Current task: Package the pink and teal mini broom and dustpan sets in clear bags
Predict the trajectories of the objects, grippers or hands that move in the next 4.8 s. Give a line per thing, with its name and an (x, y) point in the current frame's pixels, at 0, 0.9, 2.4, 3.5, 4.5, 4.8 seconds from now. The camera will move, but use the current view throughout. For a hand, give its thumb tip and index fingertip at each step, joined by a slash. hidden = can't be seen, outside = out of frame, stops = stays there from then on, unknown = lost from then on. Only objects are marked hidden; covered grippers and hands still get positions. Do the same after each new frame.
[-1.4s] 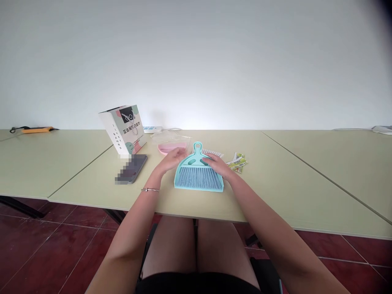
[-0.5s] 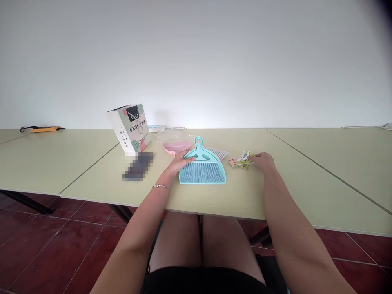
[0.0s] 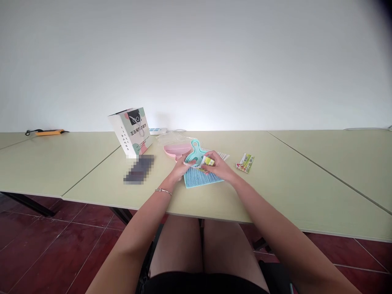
teal mini broom and dustpan set: (201, 166) (200, 161) (207, 156) (203, 163) (208, 153) (207, 155)
colorful label card: (207, 162) (198, 171) (210, 158) (206, 163) (211, 156) (208, 158)
clear plastic bag: (173, 138) (173, 138) (178, 133) (179, 143) (198, 134) (200, 139)
left hand: (199, 160)/(195, 153) (200, 166)/(196, 156) (180, 138)/(178, 140) (170, 148)/(172, 149) (189, 151)/(193, 150) (193, 153)/(195, 149)
right hand: (204, 166)/(206, 156) (206, 162)/(209, 156) (209, 155)/(211, 153) (206, 161)/(206, 158) (210, 155)/(211, 152) (208, 156)/(208, 155)

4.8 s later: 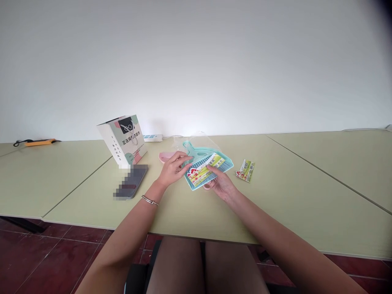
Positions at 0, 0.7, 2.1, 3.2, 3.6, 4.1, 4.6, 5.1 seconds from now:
teal mini broom and dustpan set: (205, 165) (204, 164) (203, 180) (209, 217) (210, 203) (210, 204) (209, 204) (212, 201)
colorful label card: (206, 170) (207, 169) (203, 181) (208, 223) (209, 206) (208, 210) (209, 211) (213, 207)
clear plastic bag: (196, 149) (197, 153) (203, 167) (209, 206) (209, 212) (210, 214) (209, 207) (212, 202)
left hand: (189, 164)/(192, 159) (199, 167)/(192, 159) (192, 180)/(191, 165) (191, 243)/(179, 199) (187, 215)/(178, 200) (189, 248)/(181, 205) (184, 218)/(183, 224) (186, 207)/(176, 190)
right hand: (206, 167)/(206, 165) (206, 165)/(208, 168) (223, 195)/(212, 170) (240, 246)/(232, 204) (229, 224)/(238, 206) (244, 243)/(243, 207) (238, 221)/(233, 216) (238, 205)/(238, 199)

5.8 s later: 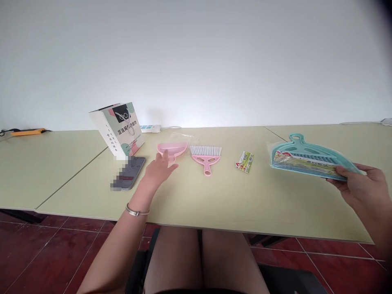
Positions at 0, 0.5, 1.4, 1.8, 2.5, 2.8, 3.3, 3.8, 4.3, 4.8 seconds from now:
teal mini broom and dustpan set: (264, 169) (290, 159) (284, 160) stops
pink dustpan: (172, 149) (172, 149) (223, 179) (215, 189) (196, 164) (197, 164) (197, 165) (196, 166) (199, 170) (200, 171)
pink mini broom with white bristles: (206, 158) (206, 158) (206, 158) (206, 158) (206, 158) (213, 150) (221, 151) (232, 157) (194, 165) (197, 168)
colorful label card: (264, 174) (288, 163) (283, 164) stops
clear plastic bag: (264, 171) (289, 160) (284, 161) stops
left hand: (178, 164)/(169, 152) (180, 160)/(172, 156) (192, 171)/(199, 161) (191, 168)/(196, 156) (186, 154)/(187, 152) (187, 155)/(189, 152) (186, 154)/(188, 151) (187, 152)/(190, 151) (195, 158)/(197, 158) (195, 157)/(198, 160)

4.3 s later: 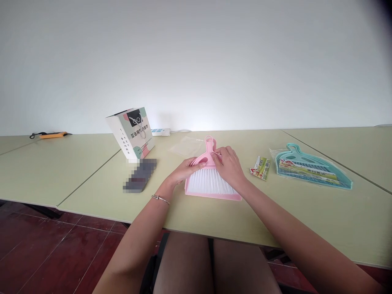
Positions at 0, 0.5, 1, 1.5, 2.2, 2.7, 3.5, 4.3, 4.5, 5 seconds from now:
pink dustpan: (212, 175) (212, 176) (212, 180) (218, 186) (208, 172) (207, 168) (201, 162) (203, 157) (206, 153) (234, 153)
pink mini broom with white bristles: (211, 171) (214, 174) (214, 178) (218, 181) (207, 171) (206, 168) (200, 162) (201, 153) (203, 147) (230, 148)
colorful label card: (260, 167) (260, 167) (260, 167) (260, 167) (256, 168) (252, 170) (225, 154) (209, 160) (211, 157) (234, 156)
left hand: (206, 162)/(209, 162) (206, 161)/(209, 164) (208, 164)/(210, 167) (211, 166)/(214, 171) (198, 158)/(201, 163) (195, 156)/(198, 160) (191, 153)/(193, 157) (202, 159)/(196, 152) (202, 158)/(197, 150) (196, 156)/(194, 154)
right hand: (214, 154)/(214, 156) (216, 156)/(216, 165) (214, 160)/(218, 170) (214, 156)/(214, 165) (251, 163)/(251, 163) (240, 171)/(249, 173) (227, 152)/(226, 150) (209, 168)/(209, 154) (222, 158)/(228, 149) (234, 157)/(238, 152)

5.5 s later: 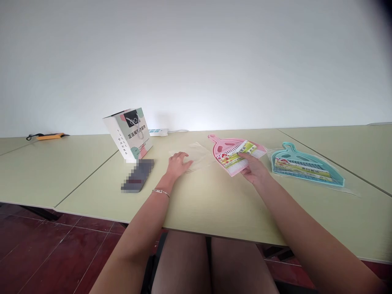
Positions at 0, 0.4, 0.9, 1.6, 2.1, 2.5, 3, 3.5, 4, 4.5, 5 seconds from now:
pink dustpan: (235, 154) (225, 163) (211, 168) (211, 168) (211, 164) (220, 160) (214, 158) (207, 159) (207, 160) (206, 157) (205, 156)
pink mini broom with white bristles: (230, 150) (220, 161) (207, 165) (208, 164) (207, 160) (215, 156) (211, 154) (204, 156) (205, 157) (205, 154) (204, 154)
colorful label card: (239, 154) (230, 164) (214, 169) (212, 174) (215, 170) (224, 168) (216, 167) (208, 162) (206, 163) (206, 159) (205, 159)
clear plastic bag: (190, 155) (185, 156) (191, 150) (199, 147) (198, 149) (209, 154) (207, 156) (204, 159) (207, 162) stops
left hand: (192, 161)/(190, 161) (184, 160)/(186, 164) (192, 158)/(195, 161) (204, 165)/(206, 165) (188, 148)/(190, 148) (216, 165)/(212, 156) (210, 169)/(208, 158) (198, 162)/(199, 161) (202, 171)/(200, 160) (195, 167)/(192, 164) (198, 178)/(199, 159)
right hand: (237, 154)/(239, 149) (229, 161)/(228, 157) (213, 166)/(212, 161) (214, 163)/(209, 162) (218, 162)/(217, 160) (226, 162)/(225, 159) (229, 156)/(225, 157) (227, 159)/(222, 157) (224, 168)/(223, 166) (224, 168)/(229, 155) (224, 172)/(220, 160)

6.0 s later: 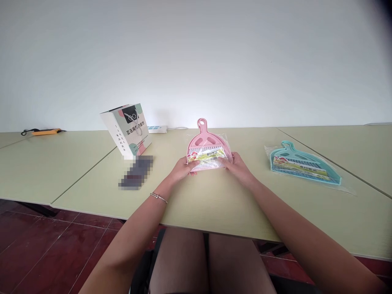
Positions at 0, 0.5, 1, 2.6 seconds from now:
pink dustpan: (208, 149) (212, 145) (205, 159) (212, 155)
pink mini broom with white bristles: (206, 145) (211, 142) (203, 155) (209, 152)
colorful label card: (207, 154) (211, 155) (206, 165) (224, 154)
clear plastic bag: (208, 153) (213, 150) (206, 162) (166, 137)
left hand: (203, 161)/(199, 165) (201, 156)/(198, 166) (195, 151)/(193, 161) (188, 145)/(198, 147)
right hand: (218, 159)/(225, 157) (232, 149)/(236, 159) (223, 152)/(223, 159) (226, 157)/(225, 153)

